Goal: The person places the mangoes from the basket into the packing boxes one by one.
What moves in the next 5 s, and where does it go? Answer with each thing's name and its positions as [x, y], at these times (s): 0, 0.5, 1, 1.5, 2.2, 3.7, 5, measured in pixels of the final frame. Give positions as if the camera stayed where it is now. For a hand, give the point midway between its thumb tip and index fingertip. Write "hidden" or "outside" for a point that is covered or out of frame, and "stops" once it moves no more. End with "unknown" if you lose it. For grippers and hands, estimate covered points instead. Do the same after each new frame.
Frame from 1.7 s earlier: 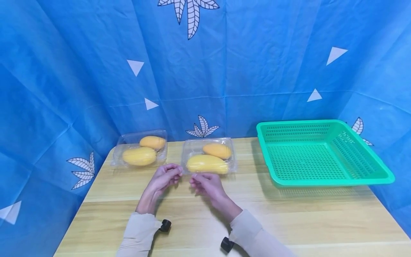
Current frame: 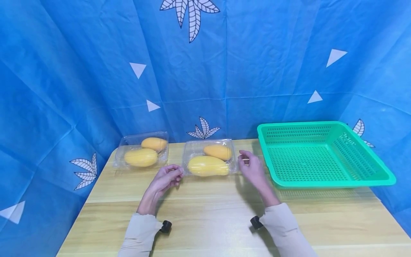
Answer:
left hand: [181, 172] [180, 172] [186, 178] [201, 187] [222, 178] [231, 168] [231, 169]
right hand: [237, 156] [236, 161] [235, 162] [234, 162] [233, 162] [234, 166] [233, 168]

